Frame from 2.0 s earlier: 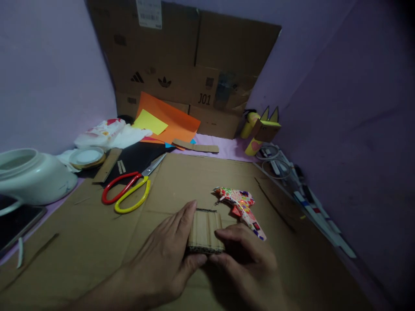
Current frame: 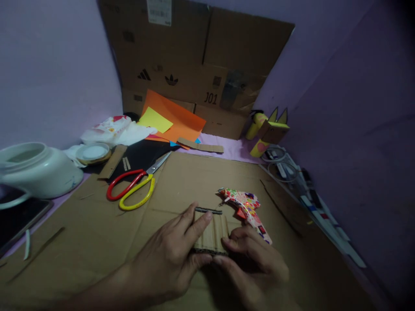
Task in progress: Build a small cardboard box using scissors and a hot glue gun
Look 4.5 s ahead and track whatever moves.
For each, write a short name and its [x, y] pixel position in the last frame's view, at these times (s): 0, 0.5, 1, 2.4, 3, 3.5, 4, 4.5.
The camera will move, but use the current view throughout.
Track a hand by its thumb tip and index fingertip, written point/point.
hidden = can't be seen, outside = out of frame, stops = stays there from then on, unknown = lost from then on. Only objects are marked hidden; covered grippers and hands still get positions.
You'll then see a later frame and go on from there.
left hand: [202, 253]/[209, 214] [202, 253]/[210, 216] [199, 254]/[208, 215] [197, 246]/[209, 215] [196, 246]/[210, 215] [198, 248]/[209, 215] [192, 251]/[208, 215] [194, 254]/[209, 217]
right hand: [221, 252]/[223, 248] [219, 252]/[224, 250] [220, 252]/[223, 247] [206, 270]/[226, 257] [208, 260]/[217, 249] [209, 258]/[219, 254] [215, 256]/[224, 258] [216, 254]/[224, 258]

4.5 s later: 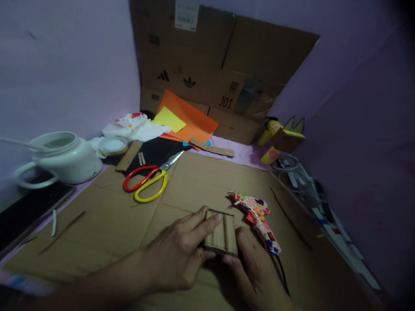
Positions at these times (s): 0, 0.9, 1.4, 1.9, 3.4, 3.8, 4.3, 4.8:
small cardboard box: [221, 233] [218, 225] [224, 233] [244, 273] [239, 243] [236, 238] [214, 242] [227, 248]
left hand: [205, 250]/[221, 217] [202, 241]/[216, 213] [211, 249]/[223, 219] [227, 277]/[258, 261] [216, 255]/[217, 203] [222, 271]/[216, 200] [190, 255]/[226, 217] [184, 257]/[231, 221]
right hand: [227, 252]/[233, 258] [245, 250]/[236, 258] [253, 258]/[236, 215] outside/[224, 218] [254, 277]/[223, 215] [250, 266]/[225, 210] [238, 279]/[233, 212] [220, 286]/[225, 209]

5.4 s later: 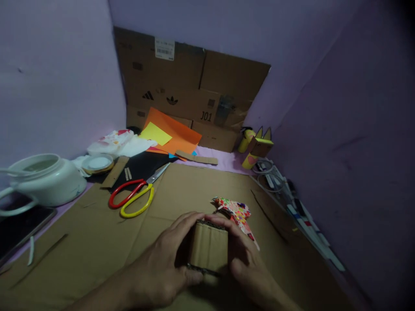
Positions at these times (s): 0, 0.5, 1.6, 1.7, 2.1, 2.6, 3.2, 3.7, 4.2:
small cardboard box: [209, 247] [210, 255] [208, 263] [208, 263] [209, 262] [208, 253] [212, 248] [211, 245] [211, 245]
left hand: [202, 275]/[207, 217] [202, 288]/[206, 219] [204, 253]/[212, 234] [204, 253]/[212, 234] [205, 248]/[212, 233] [205, 235]/[213, 226] [210, 253]/[205, 215] [207, 261]/[207, 217] [205, 267]/[203, 215]
right hand: [229, 270]/[212, 224] [230, 258]/[209, 224] [227, 265]/[215, 238] [226, 264]/[214, 238] [224, 256]/[213, 235] [216, 239]/[207, 228] [221, 234]/[210, 225] [231, 257]/[211, 221] [233, 268]/[214, 218]

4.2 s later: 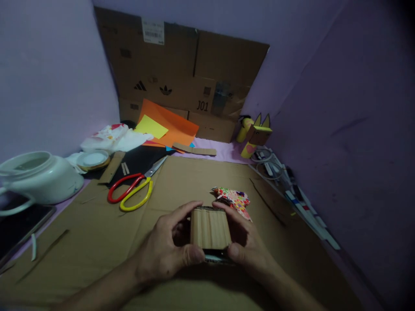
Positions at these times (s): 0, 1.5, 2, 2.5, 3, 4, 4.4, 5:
small cardboard box: [210, 232] [211, 233] [211, 233] [211, 233] [212, 234] [209, 222] [208, 225] [208, 227]
left hand: [205, 253]/[202, 205] [205, 252]/[202, 211] [205, 252]/[201, 212] [206, 251]/[202, 211] [207, 254]/[202, 212] [192, 217]/[200, 200] [206, 242]/[200, 198] [206, 249]/[211, 210]
right hand: [232, 252]/[213, 207] [223, 256]/[214, 213] [222, 257]/[213, 214] [222, 256]/[213, 215] [222, 257]/[213, 215] [218, 250]/[216, 213] [214, 257]/[215, 222] [214, 261]/[214, 224]

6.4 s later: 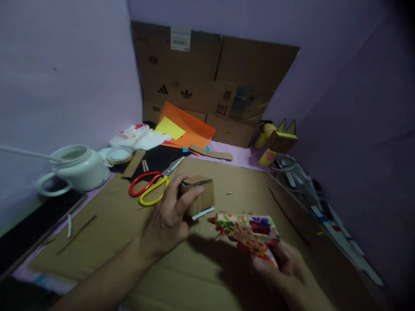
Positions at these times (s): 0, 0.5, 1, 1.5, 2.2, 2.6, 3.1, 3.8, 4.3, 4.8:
colorful patterned hot glue gun: [250, 233] [243, 237] [242, 238] [242, 240] [242, 241] [241, 241] [242, 239] [246, 234] [249, 230] [250, 229]
left hand: [186, 210]/[202, 190] [181, 215]/[211, 200] [182, 215]/[214, 200] [182, 214]/[214, 201] [183, 213]/[213, 200] [182, 215]/[213, 202] [182, 213]/[212, 200] stops
right hand: [253, 255]/[242, 244] [242, 261]/[233, 236] [242, 264]/[234, 237] [243, 265]/[235, 239] [243, 265]/[236, 239] [242, 267]/[235, 240] [241, 257]/[234, 238] [244, 250]/[235, 234] [247, 247]/[238, 241] [247, 245]/[241, 242]

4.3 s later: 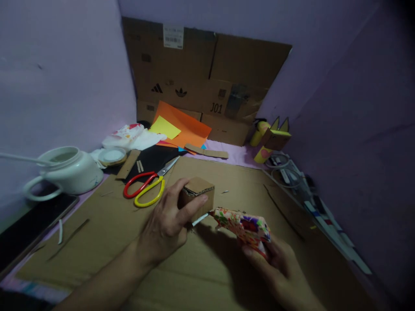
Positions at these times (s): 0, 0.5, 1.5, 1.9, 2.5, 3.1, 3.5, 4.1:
small cardboard box: [198, 199] [198, 199] [212, 216] [217, 224] [220, 229] stops
colorful patterned hot glue gun: [244, 228] [246, 226] [245, 199] stops
left hand: [180, 212]/[205, 200] [181, 212]/[205, 200] [203, 236]/[209, 203] [213, 249]/[215, 208] [209, 253]/[219, 208] [208, 246]/[219, 209] [202, 243]/[217, 214] [205, 247]/[218, 212]
right hand: [243, 244]/[235, 239] [243, 243]/[237, 240] [250, 207]/[253, 214] [232, 263]/[233, 214] [232, 255]/[229, 221] [225, 256]/[225, 221] [228, 260]/[223, 233] [230, 251]/[226, 232]

